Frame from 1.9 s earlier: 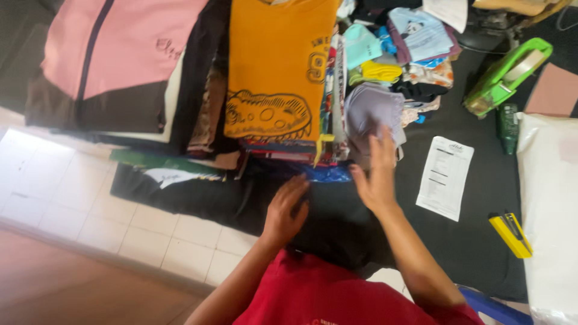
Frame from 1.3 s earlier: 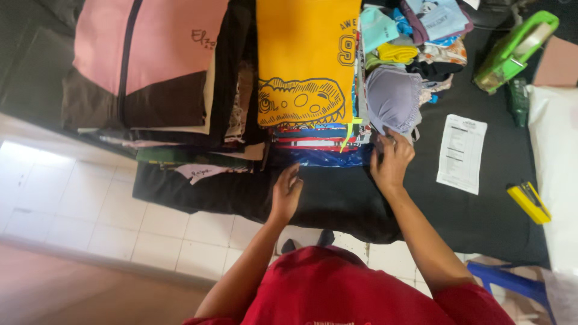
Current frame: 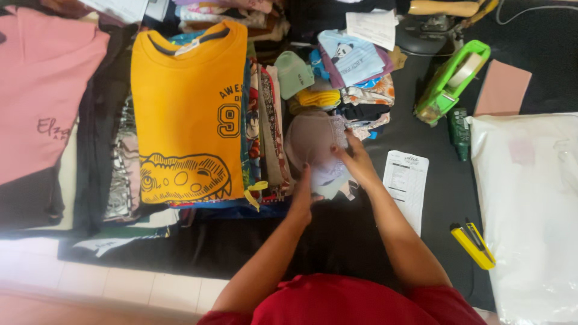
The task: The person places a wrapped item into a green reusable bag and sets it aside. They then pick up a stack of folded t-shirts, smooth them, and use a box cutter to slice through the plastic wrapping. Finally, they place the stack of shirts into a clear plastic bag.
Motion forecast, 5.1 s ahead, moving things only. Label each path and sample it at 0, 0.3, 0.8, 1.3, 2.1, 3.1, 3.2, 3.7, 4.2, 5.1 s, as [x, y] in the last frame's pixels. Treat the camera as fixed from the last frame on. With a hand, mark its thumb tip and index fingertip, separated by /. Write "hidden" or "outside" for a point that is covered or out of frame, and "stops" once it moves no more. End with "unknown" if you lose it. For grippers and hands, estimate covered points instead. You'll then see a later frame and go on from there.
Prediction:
stack of folded t-shirts with yellow shirt on top: [197, 117] [197, 117] [197, 117] [197, 117] [197, 117] [216, 113] [219, 113] [226, 114] [233, 114] [233, 146]
pile of underwear with lavender bra: [318, 149] [324, 153] [355, 152] [351, 143] [346, 145] [340, 164] stops
left hand: [307, 167]/[312, 173] [320, 168]/[316, 171] [342, 166]/[338, 165] [351, 152]/[339, 144] [352, 150]/[332, 144] [212, 196]/[225, 184] [204, 191]/[219, 176] [218, 174]/[223, 171] [220, 175]/[226, 168] [220, 224]/[221, 214]
right hand: [334, 150]/[346, 131] [345, 157]/[352, 141] [369, 164]/[378, 150] [364, 157]/[379, 134] [348, 151]/[363, 125] [312, 167]/[308, 158] [310, 164]/[305, 158] [307, 152]/[301, 154] [300, 157]/[294, 160] [309, 201]/[301, 194]

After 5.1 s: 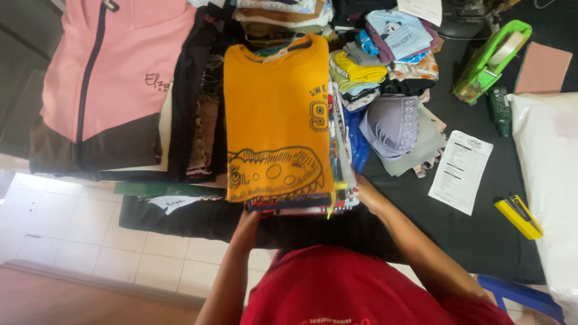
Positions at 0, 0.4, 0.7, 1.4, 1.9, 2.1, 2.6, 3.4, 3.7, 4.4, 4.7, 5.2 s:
stack of folded t-shirts with yellow shirt on top: [280, 125] [284, 176] [283, 183] [288, 161] [284, 159] [286, 162] [300, 168] [303, 165] [303, 159] [281, 166] [290, 170] [295, 162]
small mint green cloth: [336, 51] [336, 51] [336, 51] [314, 75] [300, 67] [379, 42] [402, 13] [389, 31] [394, 36] stops
left hand: [262, 203]/[261, 196] [272, 235]/[273, 226] [228, 240]/[227, 204] [312, 196]/[297, 146] [311, 195]/[296, 147] [313, 192]/[298, 142] [338, 188]/[320, 142] [341, 180]/[322, 135] [307, 154]/[282, 108] [292, 186]/[274, 146] [299, 188]/[283, 145] [301, 203]/[286, 156]
right hand: [345, 184]/[336, 178] [352, 214]/[342, 212] [350, 217]/[340, 211] [325, 100]/[309, 87] [314, 83]/[305, 74] [374, 65]/[370, 37] [403, 37]/[396, 11] [365, 52]/[381, 19] [345, 144]/[330, 101] [306, 207]/[306, 156] [334, 236]/[337, 191] [487, 135]/[498, 123]

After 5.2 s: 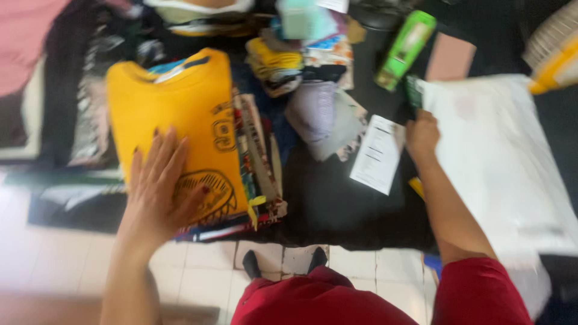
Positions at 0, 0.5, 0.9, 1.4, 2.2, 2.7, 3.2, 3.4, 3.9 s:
stack of folded t-shirts with yellow shirt on top: [185, 144] [184, 147] [179, 149] [173, 152] [170, 152] [181, 146] [176, 154] [175, 155] [179, 159]
dark green spray bottle: [415, 97] [413, 113] [312, 244] [241, 270] [257, 201] [266, 223] [263, 209] [271, 218] [246, 234]
left hand: [204, 188]/[183, 140] [215, 183]/[187, 130] [219, 205]/[215, 153] [200, 168]/[212, 149] [202, 160]/[215, 139] [224, 188]/[221, 150] [214, 167]/[210, 139] [219, 196]/[214, 150] [211, 177]/[207, 153]
right hand: [410, 122]/[418, 111] [423, 109]/[425, 108] [333, 208]/[317, 195] [254, 244]/[250, 200] [255, 191]/[257, 174] [265, 213]/[273, 195] [260, 199]/[266, 185] [270, 209]/[276, 193] [249, 222]/[250, 207]

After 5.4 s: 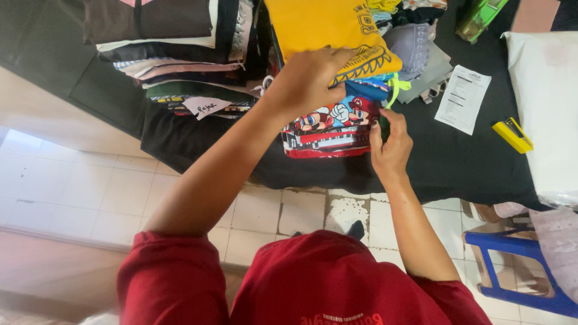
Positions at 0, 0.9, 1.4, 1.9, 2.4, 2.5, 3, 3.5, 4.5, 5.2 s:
dark green spray bottle: [384, 129] [379, 121] [371, 155] [373, 127] [392, 135] [391, 135] [390, 121] [365, 144] [404, 111] [354, 151]
left hand: [341, 89]/[352, 55] [344, 86]/[358, 39] [326, 119]/[352, 74] [342, 85]/[355, 31] [337, 99]/[354, 43] [335, 108]/[352, 51] [321, 105]/[352, 64] [331, 84]/[354, 27] [327, 127]/[352, 70] [331, 83]/[361, 26]
right hand: [376, 123]/[384, 110] [371, 119]/[380, 105] [364, 150]/[373, 137] [366, 119]/[373, 106] [388, 116]/[407, 102] [386, 114]/[406, 97] [385, 101]/[403, 76] [359, 137]/[365, 127] [396, 97]/[409, 90] [341, 154]/[357, 133]

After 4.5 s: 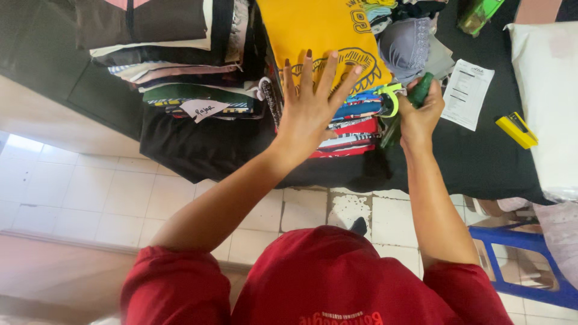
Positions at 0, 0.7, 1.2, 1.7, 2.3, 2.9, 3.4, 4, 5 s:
stack of folded t-shirts with yellow shirt on top: [323, 60] [330, 55] [334, 53] [330, 57] [321, 59] [328, 60] [324, 63] [328, 70] [327, 71]
dark green spray bottle: [406, 108] [356, 150] [362, 139] [379, 134] [391, 128] [367, 142] [377, 156] [357, 170] [375, 168]
left hand: [328, 127]/[353, 69] [331, 82]/[361, 23] [331, 77]/[367, 22] [326, 89]/[361, 44] [319, 103]/[356, 78] [321, 90]/[360, 62] [310, 145]/[314, 128] [298, 140]/[298, 134] [310, 152]/[307, 144]
right hand: [397, 94]/[411, 86] [343, 154]/[358, 132] [354, 137]/[365, 121] [367, 121]/[396, 97] [383, 115]/[410, 90] [360, 140]/[369, 128] [366, 153]/[380, 140] [350, 162]/[362, 148] [371, 160]/[382, 150]

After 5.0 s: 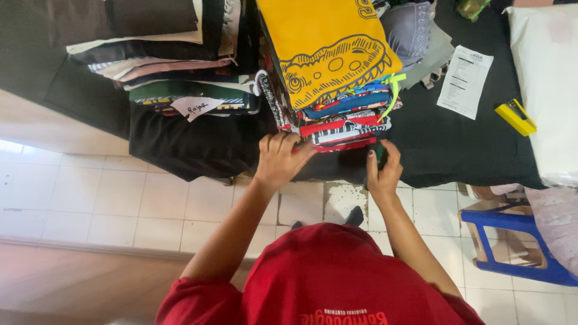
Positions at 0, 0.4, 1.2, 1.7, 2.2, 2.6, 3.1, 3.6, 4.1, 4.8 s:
stack of folded t-shirts with yellow shirt on top: [327, 61] [331, 58] [329, 60] [330, 55] [329, 55] [331, 61] [327, 58] [320, 58] [289, 44] [280, 50]
dark green spray bottle: [376, 161] [338, 162] [360, 166] [364, 149] [344, 148] [359, 162] [333, 160] [375, 158] [376, 134] [377, 132]
left hand: [311, 147]/[308, 139] [310, 135]/[310, 131] [310, 142]/[309, 135] [312, 131]/[306, 126] [313, 129]/[307, 123] [316, 143]/[310, 128] [314, 137]/[306, 128] [352, 106]/[343, 83] [327, 46]/[307, 4] [354, 119]/[362, 90]
right hand: [371, 152]/[383, 142] [334, 155]/[339, 145] [356, 158]/[364, 147] [356, 143]/[365, 133] [338, 142]/[345, 134] [352, 154]/[361, 145] [326, 155]/[335, 143] [381, 132]/[377, 134] [376, 103]/[366, 114] [374, 103]/[361, 87]

